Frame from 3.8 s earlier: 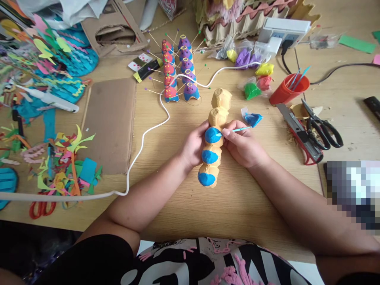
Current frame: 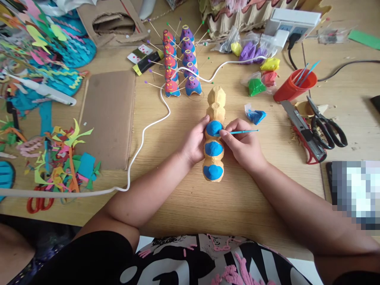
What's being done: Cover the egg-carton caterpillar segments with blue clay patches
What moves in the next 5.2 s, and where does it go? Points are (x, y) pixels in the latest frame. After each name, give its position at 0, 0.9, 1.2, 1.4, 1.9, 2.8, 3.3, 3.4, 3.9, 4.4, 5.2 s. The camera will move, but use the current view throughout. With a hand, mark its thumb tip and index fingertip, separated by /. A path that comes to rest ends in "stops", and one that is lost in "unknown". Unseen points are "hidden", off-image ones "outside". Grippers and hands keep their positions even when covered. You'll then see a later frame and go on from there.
left hand: (209, 117)/(219, 118) (209, 116)/(219, 116) (209, 114)/(219, 115) (209, 115)/(218, 118) (210, 111)/(219, 113) (210, 110)/(218, 108) (208, 110)/(214, 107) (209, 111)/(215, 110) (213, 112)/(215, 118) (214, 110)/(214, 121) (217, 111)/(217, 123)

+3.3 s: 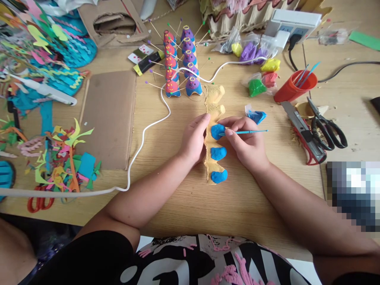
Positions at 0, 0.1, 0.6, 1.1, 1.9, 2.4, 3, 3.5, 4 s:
left hand: (209, 111)/(215, 108) (210, 111)/(215, 110) (213, 113)/(215, 118) (214, 111)/(214, 121) (217, 112)/(217, 124) (218, 113)/(218, 124) (219, 115)/(218, 125) (218, 114)/(217, 124) (216, 109)/(220, 118)
right hand: (224, 130)/(232, 135) (224, 130)/(232, 135) (224, 129)/(232, 134) (222, 132)/(229, 136) (221, 132)/(230, 137) (224, 129)/(232, 136) (224, 126)/(234, 135) (229, 121)/(237, 130) (231, 122)/(236, 130)

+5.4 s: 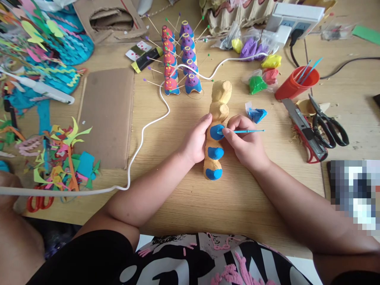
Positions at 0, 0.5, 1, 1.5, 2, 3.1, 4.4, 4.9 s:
left hand: (212, 110)/(221, 116) (210, 107)/(220, 116) (208, 106)/(220, 117) (207, 106)/(219, 117) (209, 107)/(219, 118) (205, 104)/(220, 116) (208, 111)/(219, 113) (209, 110)/(219, 114)
right hand: (222, 128)/(231, 134) (224, 126)/(232, 133) (222, 128)/(230, 134) (217, 131)/(226, 136) (212, 135)/(222, 137) (216, 133)/(225, 136) (227, 128)/(232, 134) (228, 129)/(232, 134)

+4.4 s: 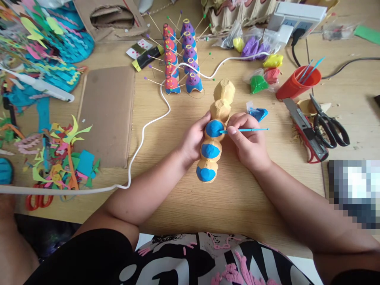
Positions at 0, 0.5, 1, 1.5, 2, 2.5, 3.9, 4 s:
right hand: (228, 127)/(233, 133) (229, 128)/(233, 134) (228, 127)/(232, 132) (227, 127)/(231, 132) (227, 127)/(232, 132) (221, 130)/(227, 135) stops

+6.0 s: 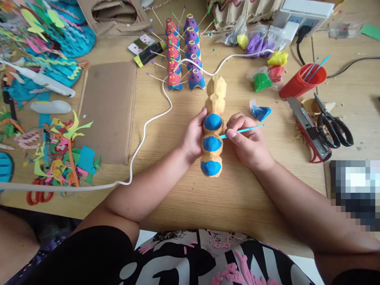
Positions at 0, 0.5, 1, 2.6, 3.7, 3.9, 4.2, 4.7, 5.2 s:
yellow egg-carton strip with blue patches: (213, 127) (214, 127) (217, 126) (227, 134) (230, 138) (231, 138) (227, 138) (226, 140) (222, 143)
thin blue sculpting tool: (242, 131) (239, 133) (251, 125) (258, 122) (254, 124) (260, 123) (256, 124) (258, 120) (239, 139)
left hand: (206, 105)/(217, 105) (203, 104)/(218, 111) (208, 100)/(220, 111) (218, 111)/(219, 104) (217, 109)/(221, 104) (216, 109)/(221, 103) (218, 109)/(222, 104) (213, 107)/(216, 102) (220, 109)/(222, 103)
right hand: (226, 133)/(231, 137) (221, 136)/(230, 139) (237, 121)/(239, 129) (241, 111)/(242, 124) (237, 112)/(241, 126) (243, 110)/(242, 125) (239, 112)/(238, 124) (238, 114)/(238, 120) (235, 134)/(233, 136)

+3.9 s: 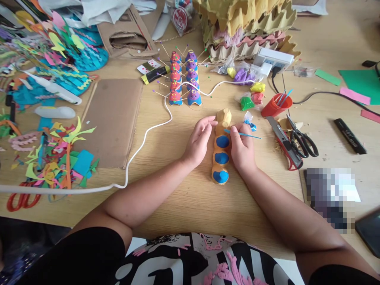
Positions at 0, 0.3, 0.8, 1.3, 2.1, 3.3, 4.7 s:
yellow egg-carton strip with blue patches: (222, 146) (218, 147) (218, 148) (214, 151) stops
thin blue sculpting tool: (243, 135) (240, 135) (242, 133) (229, 148) (232, 145) stops
small bag of blue clay: (250, 124) (250, 124) (250, 124) (250, 124) (244, 124) (240, 129) (236, 133)
left hand: (210, 122)/(214, 118) (211, 123)/(214, 119) (208, 120)/(209, 117) (213, 123)/(215, 117) (215, 125)/(213, 119) (223, 135)/(220, 136) (226, 137)/(223, 134)
right hand: (231, 124)/(231, 136) (228, 126)/(228, 136) (227, 127)/(227, 132) (225, 144)/(224, 146) (238, 131)/(241, 118) (231, 138)/(226, 135) (219, 142)/(224, 139)

